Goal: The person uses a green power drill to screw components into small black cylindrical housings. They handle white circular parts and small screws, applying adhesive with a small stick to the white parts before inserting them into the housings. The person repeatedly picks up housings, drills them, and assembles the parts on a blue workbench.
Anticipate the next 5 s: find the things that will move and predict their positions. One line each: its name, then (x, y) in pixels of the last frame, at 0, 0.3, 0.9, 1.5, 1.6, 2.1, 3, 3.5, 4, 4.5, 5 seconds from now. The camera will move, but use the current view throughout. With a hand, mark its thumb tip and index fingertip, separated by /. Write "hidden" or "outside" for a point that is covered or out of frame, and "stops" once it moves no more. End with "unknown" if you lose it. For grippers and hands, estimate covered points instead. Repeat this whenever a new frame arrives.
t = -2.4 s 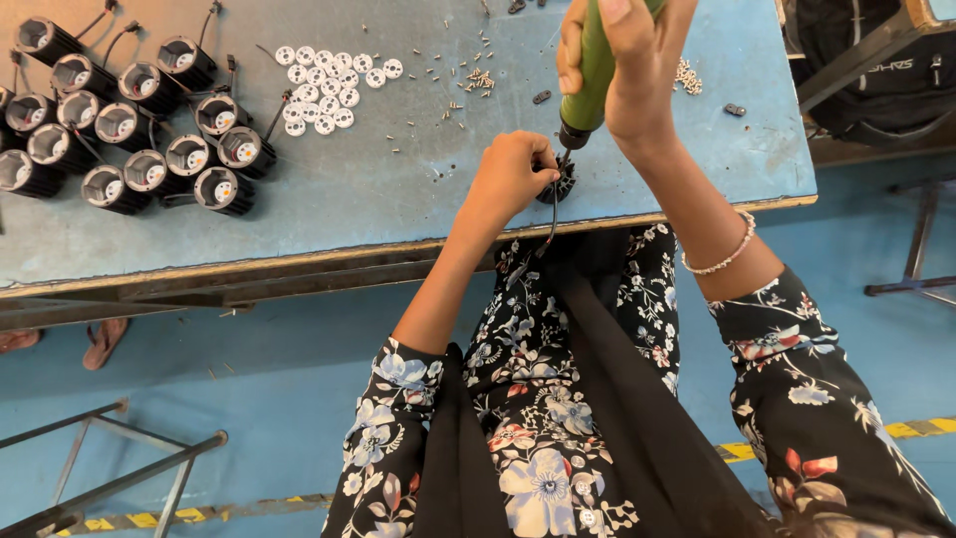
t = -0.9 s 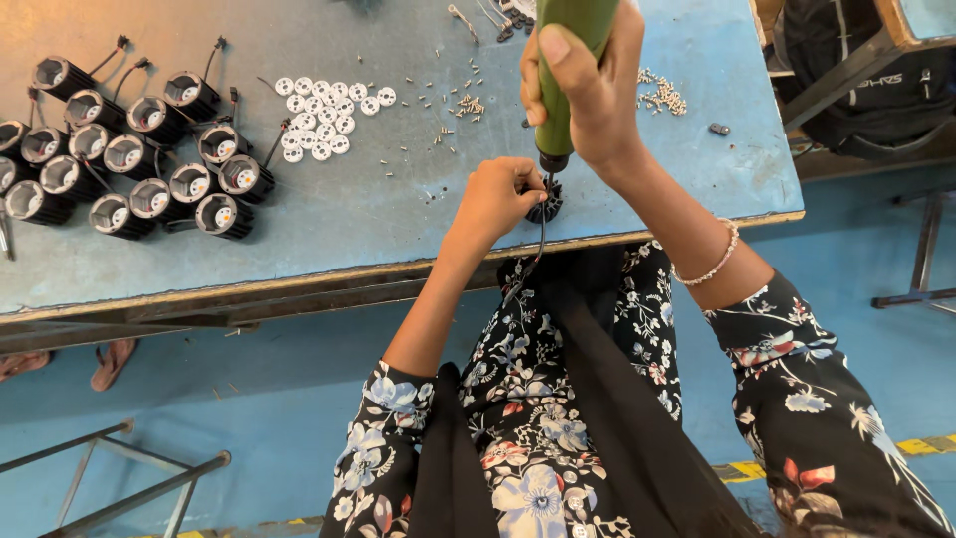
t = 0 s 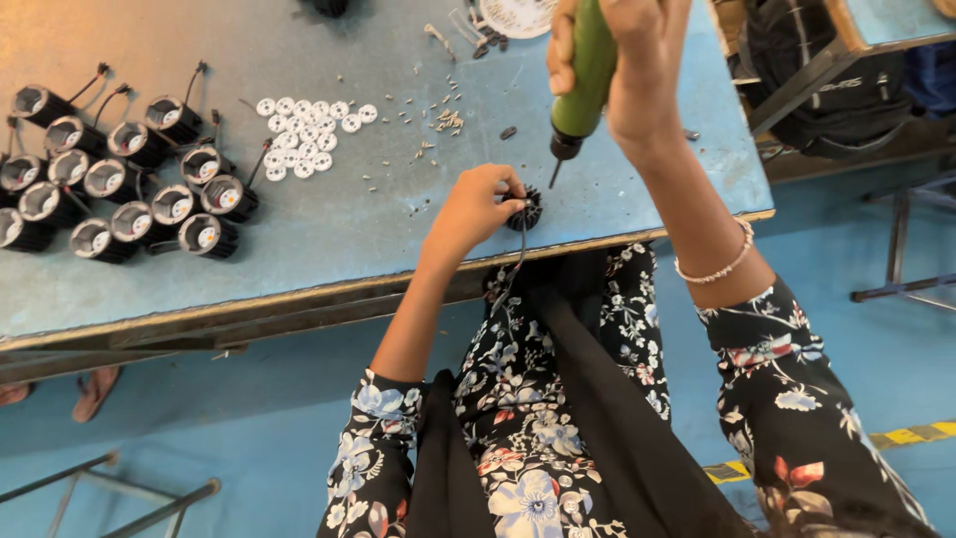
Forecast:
green power drill: (587, 72) (734, 76) (749, 105) (699, 97) (715, 62) (757, 116) (699, 114) (702, 109) (621, 102) (609, 104) (585, 108)
black cylindrical housing with cable: (521, 208) (524, 226) (524, 226) (524, 226) (524, 226) (524, 226) (524, 226) (524, 226) (543, 222) stops
small metal screw: hidden hidden hidden hidden hidden (584, 277) (578, 267) (560, 256) (548, 212) hidden hidden
left hand: (524, 200)/(518, 188) (551, 136)/(542, 129) (526, 121)/(515, 117) (519, 217)/(516, 217) (542, 273)/(537, 268) (585, 283)/(575, 276) (582, 274)/(555, 275) (570, 258)/(557, 252) (526, 231)/(542, 213) (542, 254)/(538, 215) (544, 250)/(536, 218)
right hand: outside/(579, 32) (754, 60)/(701, 77) (719, 154)/(681, 144) (702, 151)/(652, 95) (715, 145)/(669, 79) (872, 116)/(708, 107) (778, 108)/(663, 123) (837, 105)/(686, 111) (681, 65)/(610, 81) (650, 66)/(598, 85) (625, 52)/(582, 94)

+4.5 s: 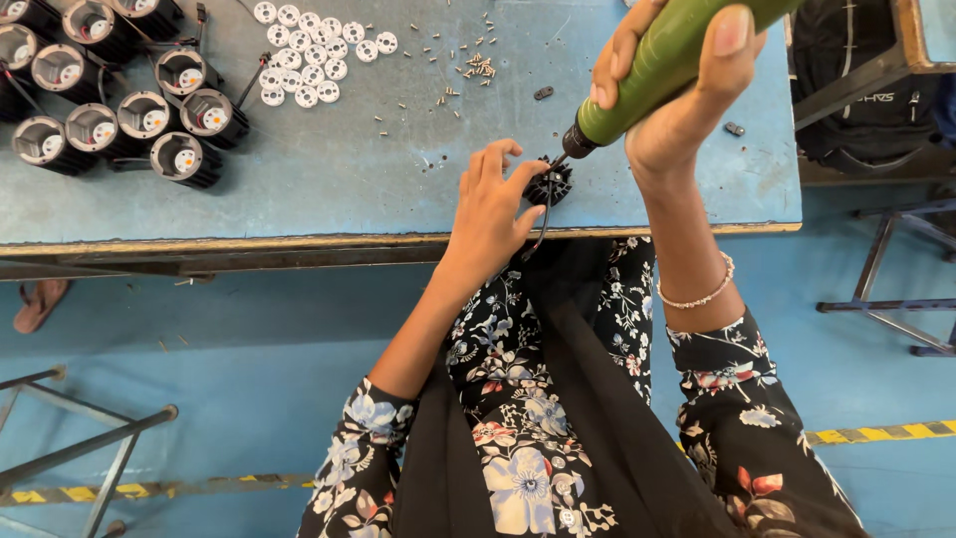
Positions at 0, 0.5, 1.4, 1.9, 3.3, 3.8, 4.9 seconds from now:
green power drill: (665, 63) (637, 62) (632, 63) (654, 62) (670, 32) (705, 42) (710, 51)
left hand: (538, 213)/(541, 170) (539, 207)/(538, 172) (554, 208)/(529, 142) (555, 209)/(529, 147) (556, 203)/(527, 147) stops
right hand: (735, 25)/(654, 33) outside/(631, 40) (689, 1)/(617, 42) (726, 8)/(626, 59) (688, 1)/(624, 5) (770, 4)/(666, 27) (707, 6)/(673, 19)

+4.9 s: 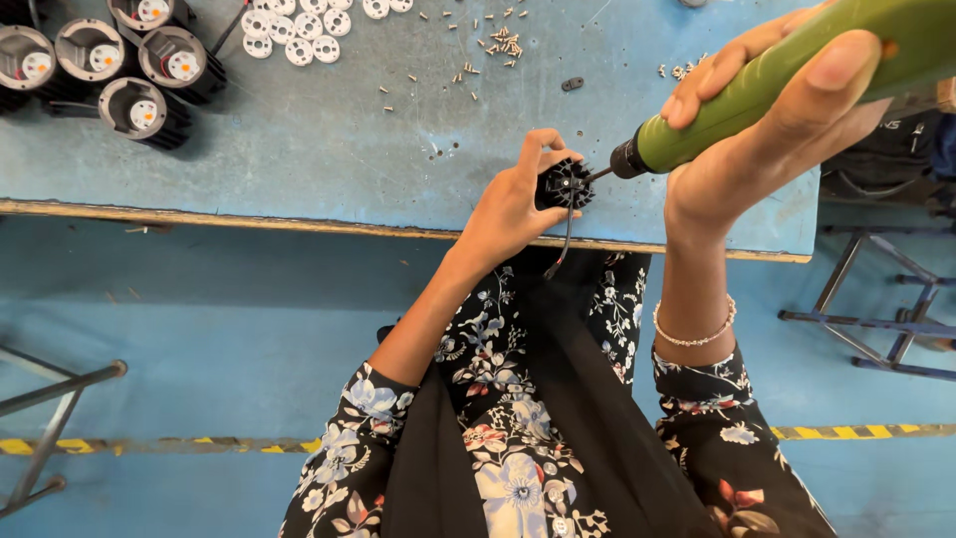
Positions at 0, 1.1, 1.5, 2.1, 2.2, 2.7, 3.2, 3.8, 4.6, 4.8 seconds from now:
green power drill: (777, 90) (752, 87) (779, 80) (887, 52) (875, 76) hidden hidden outside stops
black cylindrical housing with cable: (565, 185) (568, 197) (564, 195) (560, 207) (551, 208) outside outside stops
black cylindrical housing with cable: hidden hidden hidden hidden hidden outside outside outside outside (458, 201)
left hand: (574, 214)/(553, 152) (580, 217)/(553, 152) (578, 215)/(553, 150) (573, 218)/(550, 155) (571, 208)/(544, 152) outside outside outside outside (436, 175)/(485, 153)
right hand: (850, 67)/(775, 61) (862, 69)/(748, 60) (770, 52)/(849, 7) (882, 51)/outside outside (549, 201)/(566, 181) (527, 200)/(534, 193) (533, 198)/(536, 191) (535, 187)/(537, 181) (551, 197)/(536, 189)

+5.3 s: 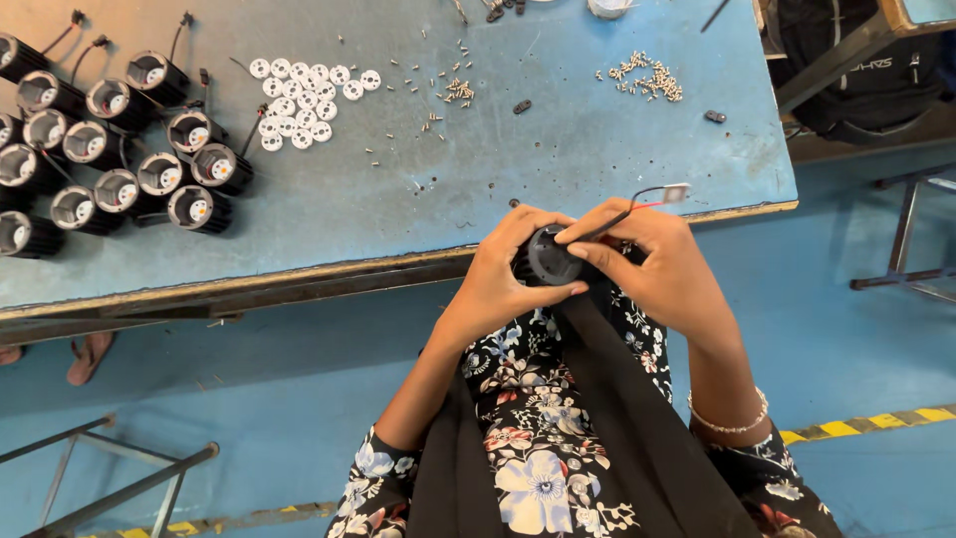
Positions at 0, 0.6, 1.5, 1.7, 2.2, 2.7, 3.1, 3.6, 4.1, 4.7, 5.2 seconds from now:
black cylindrical housing with cable: (548, 257) (554, 257) (556, 263) (546, 243) (536, 262) (532, 247) (529, 210) (562, 259) (550, 296) (551, 299) (545, 276)
left hand: (581, 289)/(568, 224) (582, 287)/(574, 215) (584, 292)/(574, 225) (574, 271)/(557, 208) (564, 278)/(529, 235) (542, 253)/(533, 217) (552, 230)/(538, 191) (573, 282)/(554, 229) (568, 332)/(572, 271) (567, 339)/(578, 276) (565, 317)/(573, 256)
right hand: (580, 249)/(571, 235) (581, 251)/(574, 238) (580, 264)/(580, 246) (587, 255)/(583, 222) (566, 277)/(566, 230) (559, 274)/(565, 247) (573, 275)/(576, 250) (569, 256)/(576, 227) (569, 290)/(564, 277) (561, 307)/(565, 294) (568, 291)/(572, 281)

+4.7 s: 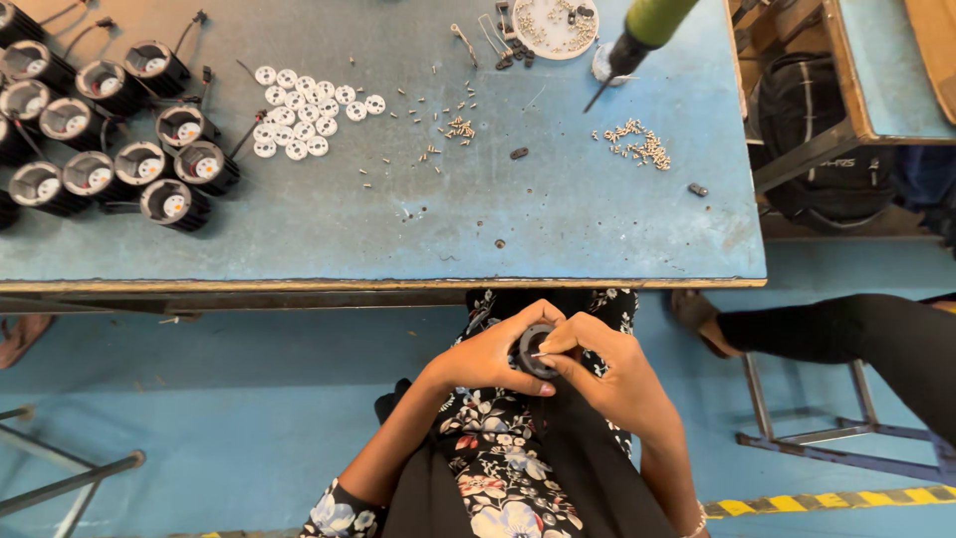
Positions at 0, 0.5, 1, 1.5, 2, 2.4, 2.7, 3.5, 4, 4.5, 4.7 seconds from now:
black cylindrical housing with cable: (538, 351) (535, 329) (567, 267) (546, 235) (549, 240) (551, 239) (551, 245) (550, 253) stops
left hand: (550, 393)/(566, 332) (551, 372)/(563, 312) (569, 307)/(578, 244) (555, 255)/(559, 216) (558, 238)/(554, 229) (561, 238)/(559, 227) (550, 239)/(547, 226) (549, 241)/(548, 223) (551, 238)/(550, 226) (553, 241)/(543, 219) (552, 242)/(550, 225)
right hand: (548, 361)/(553, 349) (557, 346)/(562, 337) (589, 263)/(588, 258) (577, 225)/(573, 217) (573, 223)/(575, 219) (569, 225)/(565, 216) (567, 232)/(563, 223) (566, 239)/(563, 223) (573, 236)/(566, 227) (570, 230)/(564, 224) (575, 234)/(570, 229)

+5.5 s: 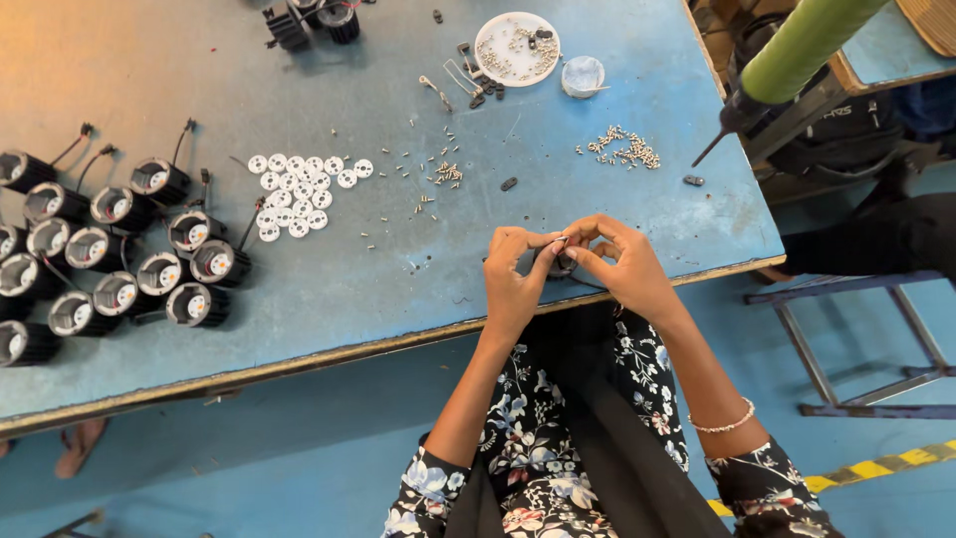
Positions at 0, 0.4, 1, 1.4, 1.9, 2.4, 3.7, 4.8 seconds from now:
black cylindrical housing with cable: (559, 260) (559, 266) (559, 267) (551, 252) (546, 249) (536, 248) (548, 258) (559, 264)
white circular plastic part: (363, 167) (363, 167) (363, 167) (363, 167) (363, 167) (354, 142) (548, 234) (556, 243)
left hand: (557, 247)/(554, 236) (558, 251)/(556, 248) (556, 252)/(554, 245) (549, 236)/(549, 230) (550, 232)/(540, 211) (545, 230)/(535, 223) (538, 241)/(540, 239) (549, 251)/(545, 246)
right hand: (569, 252)/(565, 241) (578, 249)/(572, 246) (575, 251)/(573, 244) (580, 221)/(580, 215) (361, 167)/(353, 154) (363, 143)/(361, 136) (549, 228)/(547, 219) (563, 248)/(565, 244)

